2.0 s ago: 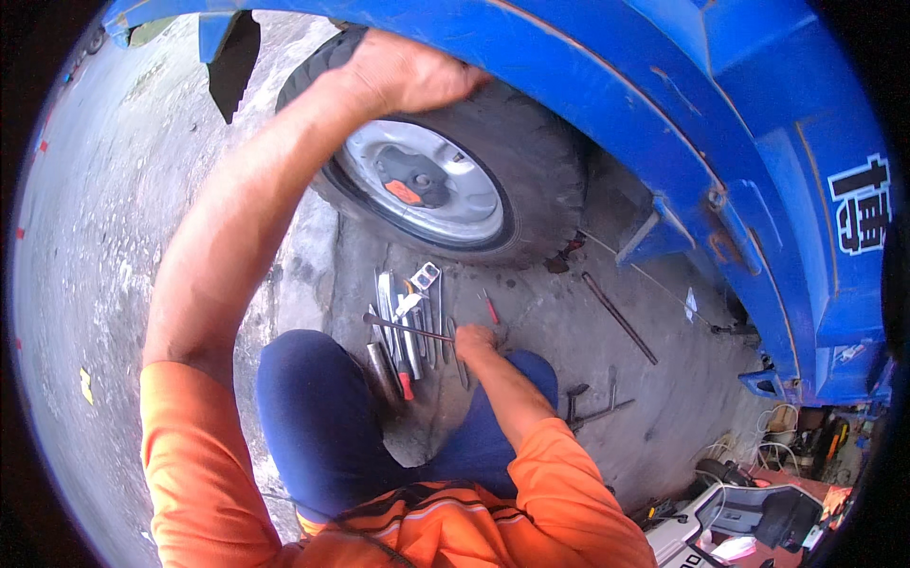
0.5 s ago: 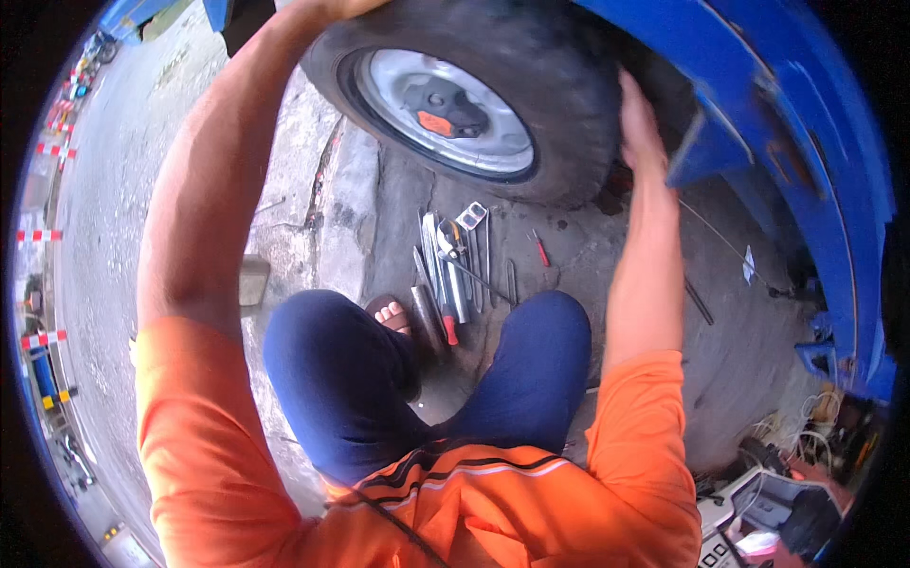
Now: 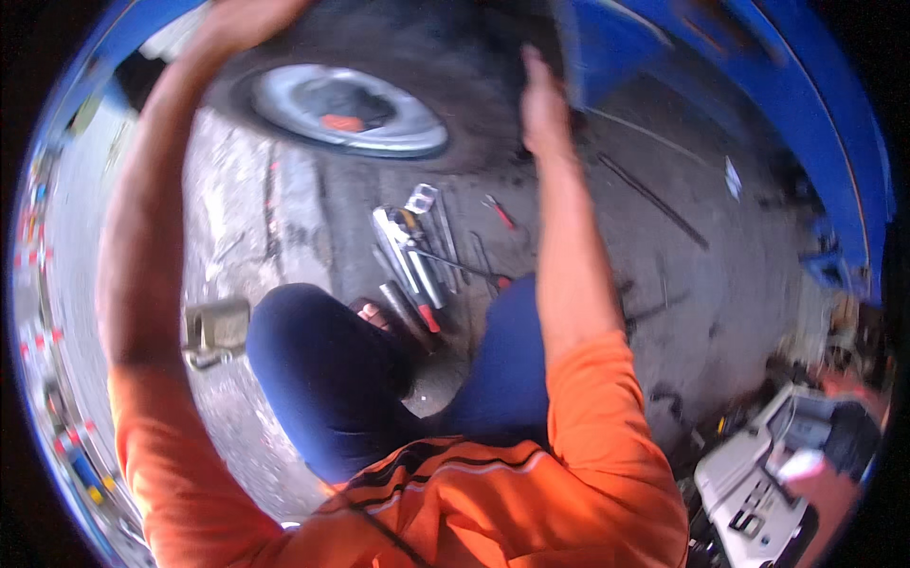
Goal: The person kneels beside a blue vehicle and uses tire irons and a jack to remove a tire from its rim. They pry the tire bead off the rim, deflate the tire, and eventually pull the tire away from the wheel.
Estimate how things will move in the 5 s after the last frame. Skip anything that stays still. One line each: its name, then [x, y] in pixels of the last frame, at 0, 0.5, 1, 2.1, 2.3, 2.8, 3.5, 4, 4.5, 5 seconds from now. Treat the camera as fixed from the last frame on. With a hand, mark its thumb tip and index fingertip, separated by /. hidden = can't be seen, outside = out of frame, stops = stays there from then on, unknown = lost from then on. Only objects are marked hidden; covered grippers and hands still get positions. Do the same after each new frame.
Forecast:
black rubber tire: [377, 88] [298, 111] [314, 106] [362, 87] stops
ratchet bead breaker clamp with orange knob: [637, 312] [637, 312] [649, 328] [713, 320] [696, 308] [604, 160] [587, 179] [617, 194] [570, 152] [549, 135]
left hand: outside [163, 71]/[166, 52] [175, 101]/[182, 100] [652, 315]/[645, 314] [625, 301]/[619, 302] [583, 200]/[581, 209] [571, 206]/[567, 215] [575, 236]/[565, 247] [540, 202]/[541, 220] [541, 167]/[542, 186]
right hand: [548, 66]/[548, 66] [633, 354]/[633, 360] [617, 362]/[621, 366] [749, 352]/[740, 345] [741, 318]/[729, 314] [687, 170]/[688, 177] [634, 229]/[636, 203] [722, 176]/[717, 168] [691, 136]/[690, 127] [648, 153]/[649, 140]

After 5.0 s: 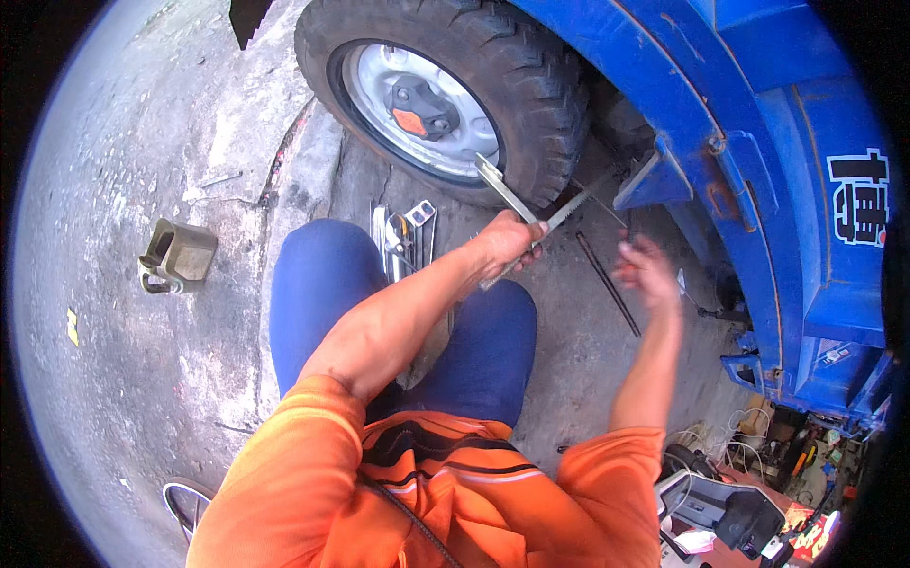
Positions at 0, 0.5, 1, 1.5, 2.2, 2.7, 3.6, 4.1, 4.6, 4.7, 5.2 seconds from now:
right hand: [626, 246]/[629, 236] [585, 242]/[583, 242] [556, 255]/[559, 251] [710, 246]/[703, 252] [701, 263]/[691, 269] [566, 272]/[563, 264] [639, 266]/[638, 268] [603, 279]/[590, 279] [641, 253]/[631, 264] [613, 252]/[603, 263] [601, 255]/[595, 260]

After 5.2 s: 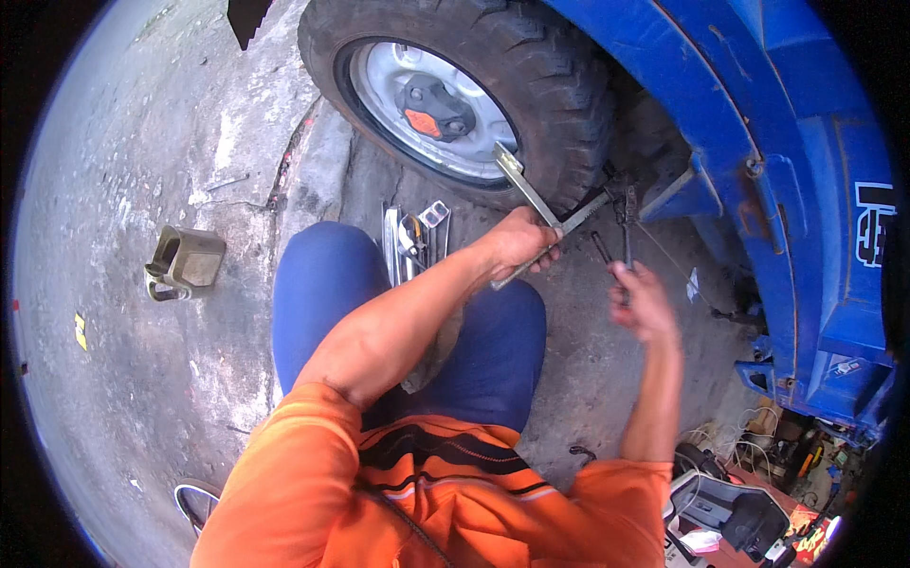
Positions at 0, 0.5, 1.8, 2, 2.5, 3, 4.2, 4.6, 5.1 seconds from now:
ratchet bead breaker clamp with orange knob: [583, 213] [578, 212] [573, 216] [573, 211] [575, 212] [567, 224] [561, 228] [551, 230] [543, 231]
left hand: [561, 232]/[559, 240] [554, 243]/[541, 265] [548, 241]/[529, 260] [546, 242]/[525, 260] [543, 242]/[524, 259] [539, 241]/[522, 251] [543, 251]/[524, 251] [536, 251]/[519, 251] [525, 251]/[511, 258]
right hand: [618, 259]/[611, 264] [641, 257]/[627, 258] [600, 262]/[581, 256] [622, 267]/[601, 265] [639, 264]/[634, 285] [575, 256]/[557, 268] [611, 110]/[581, 103] [608, 126]/[577, 120] [549, 284]/[543, 285]

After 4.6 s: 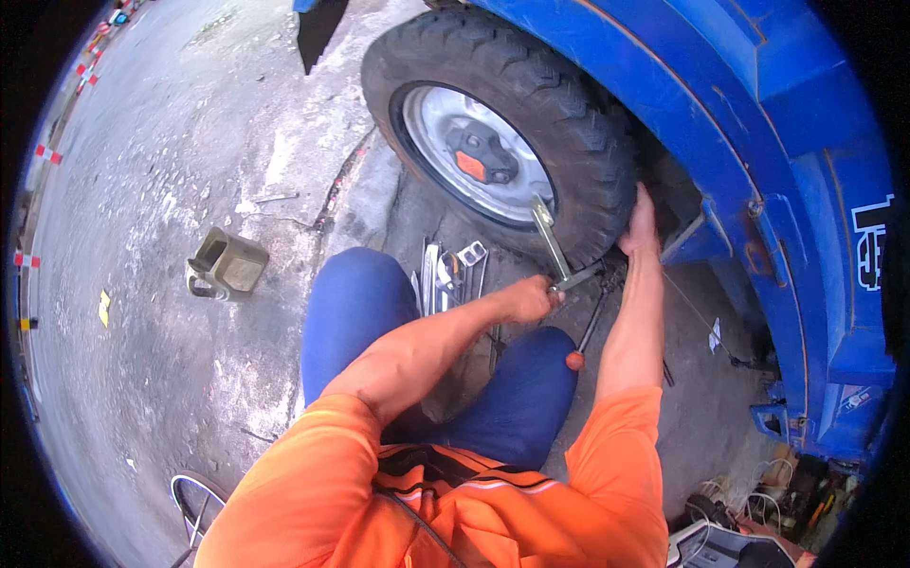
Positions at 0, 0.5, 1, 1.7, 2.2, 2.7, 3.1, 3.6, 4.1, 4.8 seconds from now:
black rubber tire: [498, 142] [498, 142] [498, 142] [498, 142] [504, 116] [479, 114] [475, 113] [486, 145] stops
ratchet bead breaker clamp with orange knob: [580, 277] [572, 278] [590, 274] [579, 276] [550, 291] [550, 291] [550, 291] [558, 280] [575, 269] [579, 266]
left hand: [565, 296]/[549, 295] [554, 295]/[541, 301] [571, 290]/[551, 300] [566, 290]/[547, 293] [621, 227]/[621, 202] [643, 186]/[642, 164] [623, 189]/[620, 170] [532, 306]/[511, 287] [547, 305]/[528, 293] [540, 310]/[522, 302]
right hand: [637, 180]/[609, 174] [574, 328]/[569, 329] [621, 320]/[614, 333] [632, 221]/[644, 209] [632, 196]/[612, 186] [633, 184]/[621, 184] [633, 254]/[636, 250] [557, 321]/[558, 321] [648, 278]/[651, 266] [671, 268]/[671, 253]

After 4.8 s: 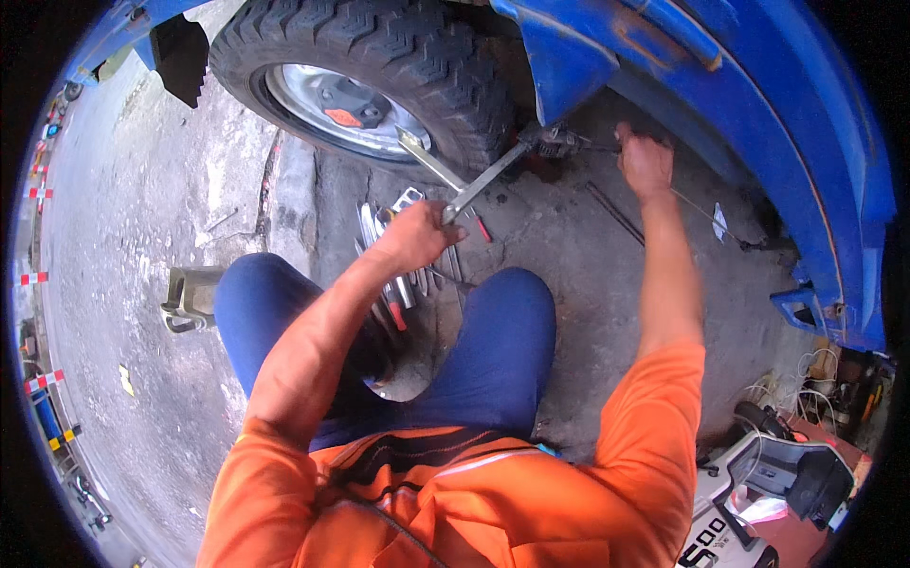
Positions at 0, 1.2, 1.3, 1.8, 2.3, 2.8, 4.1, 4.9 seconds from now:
black rubber tire: [363, 88] [363, 88] [363, 88] [363, 88] [363, 88] [363, 88] [376, 98] [406, 110]
ratchet bead breaker clamp with orange knob: [495, 170] [498, 188] [498, 187] [521, 224] [603, 317] [555, 267] stops
left hand: [470, 232]/[452, 231] [433, 237]/[424, 229] [434, 236]/[425, 227] [442, 284]/[435, 268] [473, 253]/[472, 243] [217, 49]/[236, 49] outside [455, 14]/outside
right hand: [630, 149]/[626, 133] [585, 221]/[591, 215] [592, 215]/[596, 207] [624, 248]/[628, 239] [607, 384]/[618, 387] [598, 150]/[605, 142] [514, 35]/[521, 45] [551, 80]/[542, 94]

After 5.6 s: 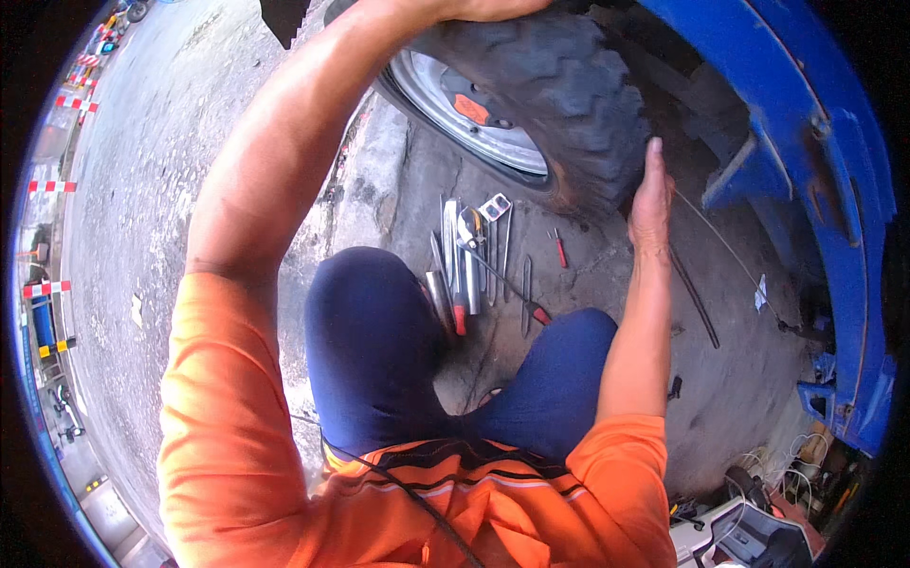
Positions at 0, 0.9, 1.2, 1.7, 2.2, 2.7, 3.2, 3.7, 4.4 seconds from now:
black rubber tire: [505, 102] [534, 108] [525, 110] [535, 109] [534, 112] [537, 115] [526, 118] [563, 128] [538, 112]
bent tire lever with red grip: [503, 280] [503, 280] [503, 280] [503, 280] [503, 280] [503, 280] [503, 280] [503, 280] [523, 268]
left hand: outside [493, 195]/[505, 165] [471, 204]/[478, 183] [489, 214]/[490, 186] [479, 172]/[476, 130] [468, 165]/[484, 134] [480, 183]/[487, 153] [474, 197]/[500, 161] [468, 186]/[477, 167]
right hand: [661, 147]/[643, 147] [522, 192]/[530, 187] [514, 215]/[518, 212] [529, 218]/[535, 213] [536, 201]/[540, 197] [478, 186]/[487, 167] [492, 204]/[497, 198] [506, 283]/[508, 273] [525, 291]/[527, 290]

